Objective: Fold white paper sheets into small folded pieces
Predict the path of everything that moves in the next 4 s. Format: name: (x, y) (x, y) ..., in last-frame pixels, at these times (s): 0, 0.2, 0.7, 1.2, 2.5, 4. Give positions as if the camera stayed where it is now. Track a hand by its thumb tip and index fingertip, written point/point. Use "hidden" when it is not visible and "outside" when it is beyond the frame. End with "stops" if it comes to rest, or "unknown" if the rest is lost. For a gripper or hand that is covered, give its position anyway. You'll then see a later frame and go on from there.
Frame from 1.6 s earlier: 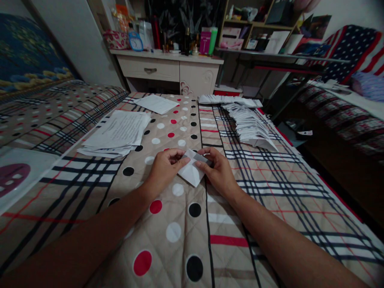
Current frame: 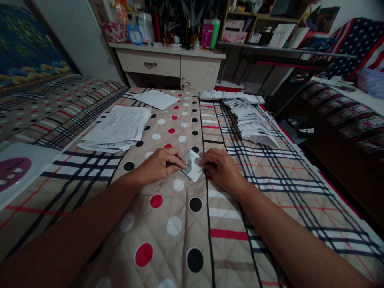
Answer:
small folded white paper: (193, 166) (193, 166) (193, 166) (194, 167) (196, 163) (191, 151)
left hand: (182, 168)/(189, 170) (182, 168)/(189, 172) (184, 167)/(190, 172) (185, 173)/(193, 176) (193, 159)/(188, 162) (192, 160)/(194, 157)
right hand: (208, 165)/(199, 167) (207, 165)/(199, 169) (210, 168)/(201, 172) (210, 171)/(206, 173) (194, 161)/(195, 162) (202, 155)/(204, 161)

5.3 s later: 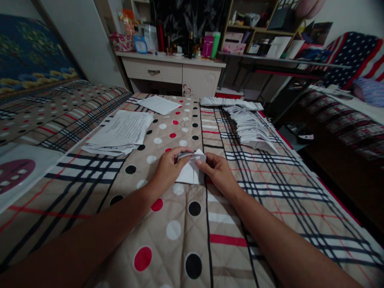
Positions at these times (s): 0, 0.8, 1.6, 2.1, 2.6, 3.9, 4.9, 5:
small folded white paper: (191, 168) (191, 171) (194, 175) (191, 162) (191, 170) (190, 173) (195, 156) (198, 154)
left hand: (191, 156)/(193, 153) (192, 163)/(198, 160) (194, 165)/(197, 155) (189, 154)/(187, 147) (185, 162)/(190, 161) (181, 173)/(186, 180) (189, 161)/(187, 143) (195, 163)/(189, 147)
right hand: (196, 161)/(197, 165) (201, 161)/(205, 170) (197, 162)/(199, 166) (198, 160)/(201, 157) (201, 164)/(196, 161) (203, 178)/(193, 179) (199, 161)/(207, 164) (200, 158)/(208, 162)

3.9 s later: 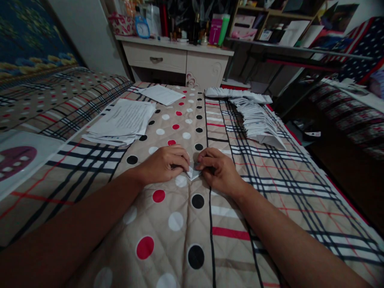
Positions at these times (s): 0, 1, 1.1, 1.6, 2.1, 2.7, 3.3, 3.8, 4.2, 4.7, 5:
small folded white paper: (194, 166) (200, 148) (203, 146) (199, 153) (202, 164) (199, 150) (193, 158) (191, 161) (191, 162) (200, 150) (201, 154)
left hand: (185, 165)/(189, 173) (193, 153)/(191, 134) (200, 155)/(193, 138) (197, 153)/(194, 159) (202, 159)/(194, 168) (200, 150)/(196, 152) (193, 147)/(191, 149) (193, 147)/(181, 147) (188, 145)/(188, 147) (202, 159)/(195, 158) (197, 158)/(192, 160)
right hand: (207, 171)/(197, 172) (203, 153)/(212, 157) (205, 150)/(213, 155) (201, 156)/(205, 164) (200, 153)/(200, 158) (197, 153)/(201, 158) (195, 161)/(198, 165) (193, 163)/(195, 167) (194, 163)/(194, 167) (202, 152)/(205, 159) (203, 150)/(204, 162)

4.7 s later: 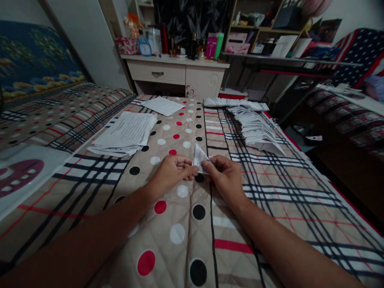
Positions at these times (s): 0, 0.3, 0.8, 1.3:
small folded white paper: (200, 159) (201, 163) (204, 174) (198, 164)
left hand: (202, 168)/(195, 167) (197, 167)/(193, 169) (202, 173)/(196, 183) (196, 160)/(193, 173)
right hand: (202, 161)/(205, 169) (202, 160)/(204, 171) (204, 161)/(212, 173) (203, 159)/(200, 168)

